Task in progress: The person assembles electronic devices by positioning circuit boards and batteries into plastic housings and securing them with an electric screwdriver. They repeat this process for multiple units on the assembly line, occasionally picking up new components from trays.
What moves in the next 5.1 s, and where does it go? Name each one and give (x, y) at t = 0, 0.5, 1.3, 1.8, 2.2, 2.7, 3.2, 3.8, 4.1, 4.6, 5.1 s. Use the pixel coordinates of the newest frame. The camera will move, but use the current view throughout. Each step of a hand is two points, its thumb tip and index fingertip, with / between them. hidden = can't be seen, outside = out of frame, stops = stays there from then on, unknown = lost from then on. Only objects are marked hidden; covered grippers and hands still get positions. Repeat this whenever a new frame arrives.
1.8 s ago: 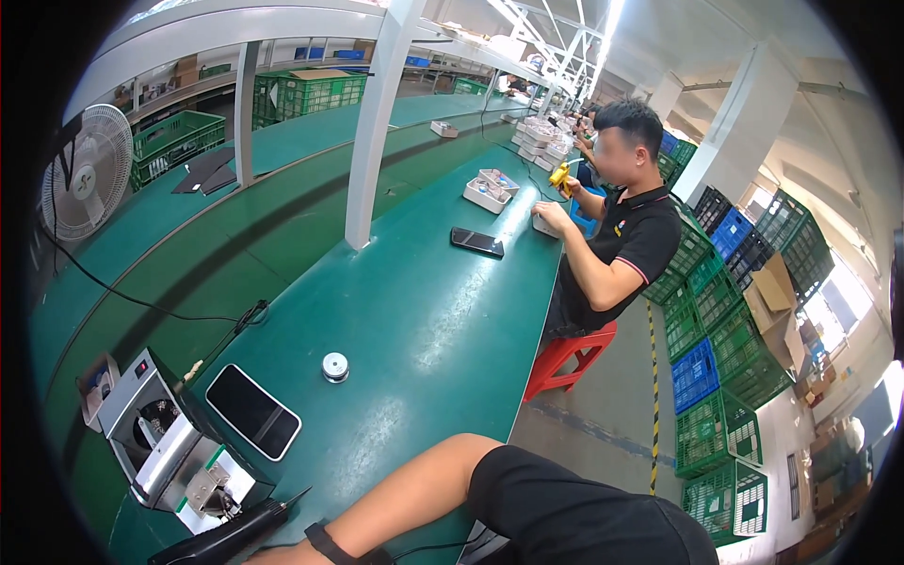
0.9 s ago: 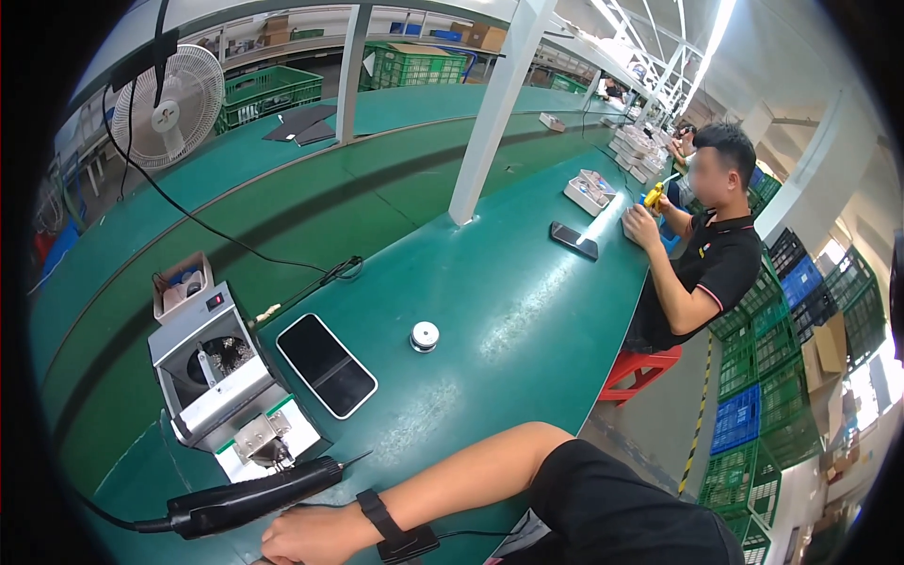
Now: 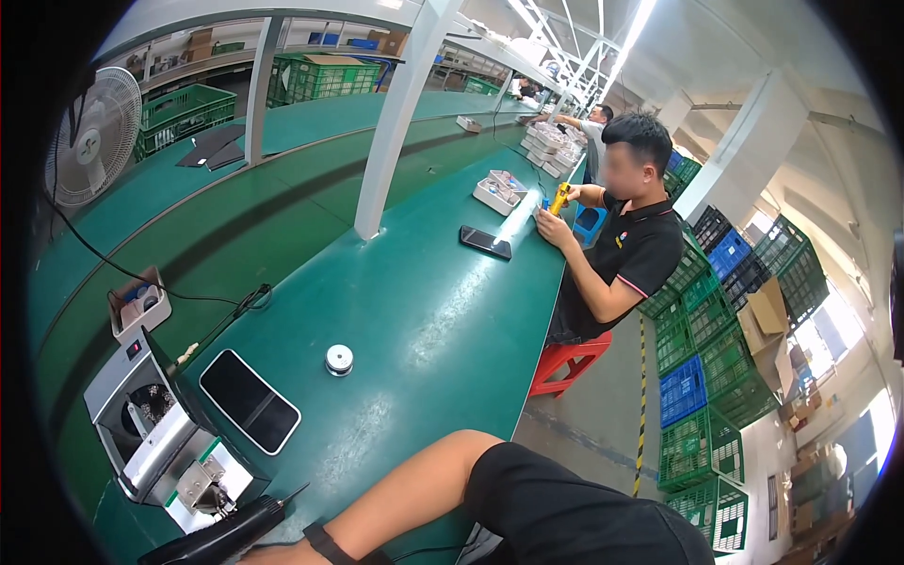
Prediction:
black electric screwdriver: (219, 535) (219, 535) (219, 535) (219, 535) (219, 535) (219, 535) (219, 535) (199, 533) (206, 519) (182, 459) (156, 461)
right hand: outside outside outside outside outside outside outside (222, 550)/(185, 538) (230, 542)/(192, 516) (143, 536)/(106, 402) (138, 549)/(112, 455)

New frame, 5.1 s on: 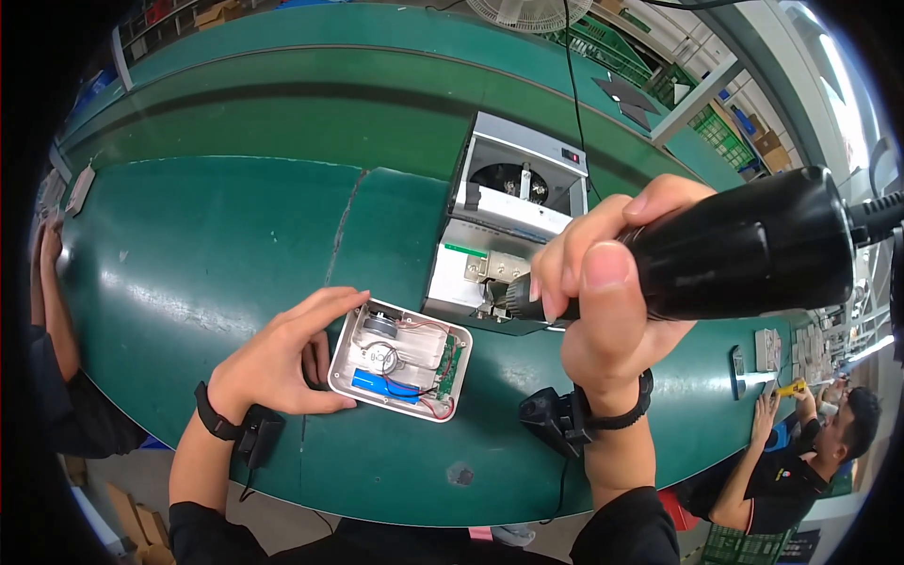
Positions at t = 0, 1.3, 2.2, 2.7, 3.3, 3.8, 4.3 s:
black electric screwdriver: (692, 257) (586, 238) (603, 235) (685, 252) (596, 342) (583, 337) (595, 354)
left hand: (345, 406)/(364, 293) (348, 408)/(365, 298) (355, 406)/(366, 305) (405, 420)/(429, 381) (410, 414)/(428, 382) (409, 412)/(427, 381) (400, 413)/(422, 374)
right hand: (592, 247)/(646, 197) (443, 282)/(493, 235) (471, 275)/(520, 221) (605, 222)/(638, 185) (481, 358)/(536, 300) (436, 384)/(486, 331) (432, 409)/(479, 357)

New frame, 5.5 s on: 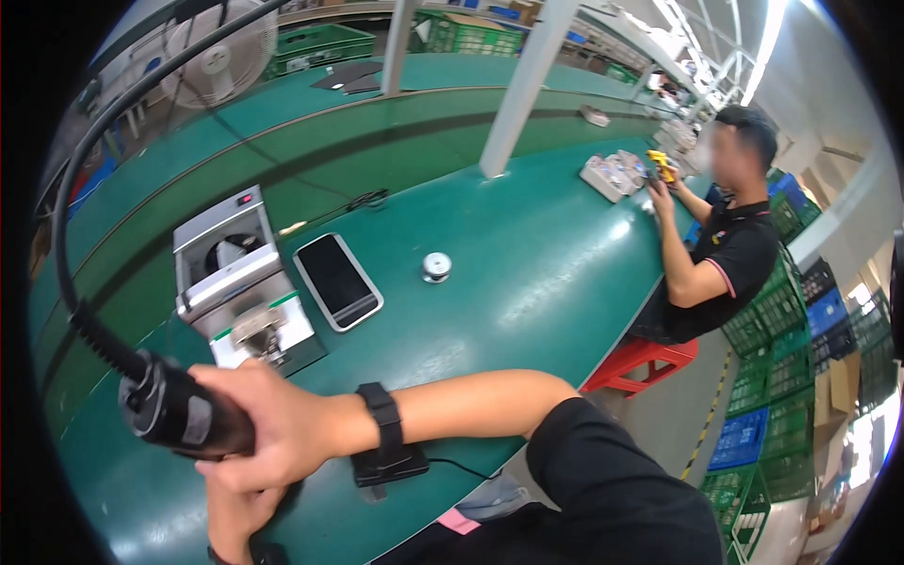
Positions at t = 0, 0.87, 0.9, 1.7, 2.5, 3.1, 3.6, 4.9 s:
black electric screwdriver: (191, 412) (276, 286) (274, 287) (257, 275) (330, 260) (248, 393) (240, 379) (240, 379)
white plastic housing with circuit board and blue battery: hidden (204, 459) (204, 460) (206, 457) (125, 454) (72, 309) stops
left hand: (283, 483)/(247, 430) (301, 491)/(268, 437) (301, 491)/(268, 436) (299, 494)/(269, 439) (221, 485)/(174, 431) (221, 432)/(187, 401) (266, 453)/(258, 450) (274, 481)/(269, 476)
right hand: (222, 471)/(193, 419) (216, 414)/(204, 364) (215, 414)/(203, 364) (204, 389)/(209, 369) (208, 410)/(211, 332) (250, 443)/(228, 433) (285, 460)/(295, 440) (285, 467)/(294, 445)

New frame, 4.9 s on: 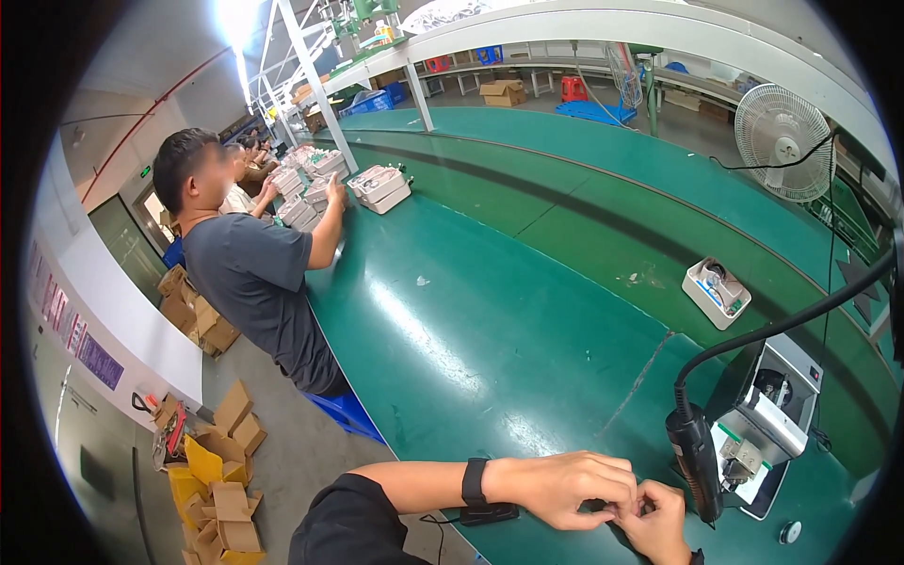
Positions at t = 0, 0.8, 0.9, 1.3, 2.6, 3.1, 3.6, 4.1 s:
left hand: (607, 514)/(615, 513) (595, 522)/(608, 523) (596, 522)/(606, 524) (596, 522)/(607, 525) (604, 515)/(628, 515) (609, 509)/(632, 508) (610, 498)/(626, 488) (608, 482)/(619, 467)
right hand: (607, 506)/(630, 507) (598, 510)/(619, 500) (600, 510)/(619, 500) (600, 510)/(622, 504) (607, 504)/(622, 498) (598, 503)/(613, 489) (602, 487)/(626, 482) (591, 481)/(618, 477)

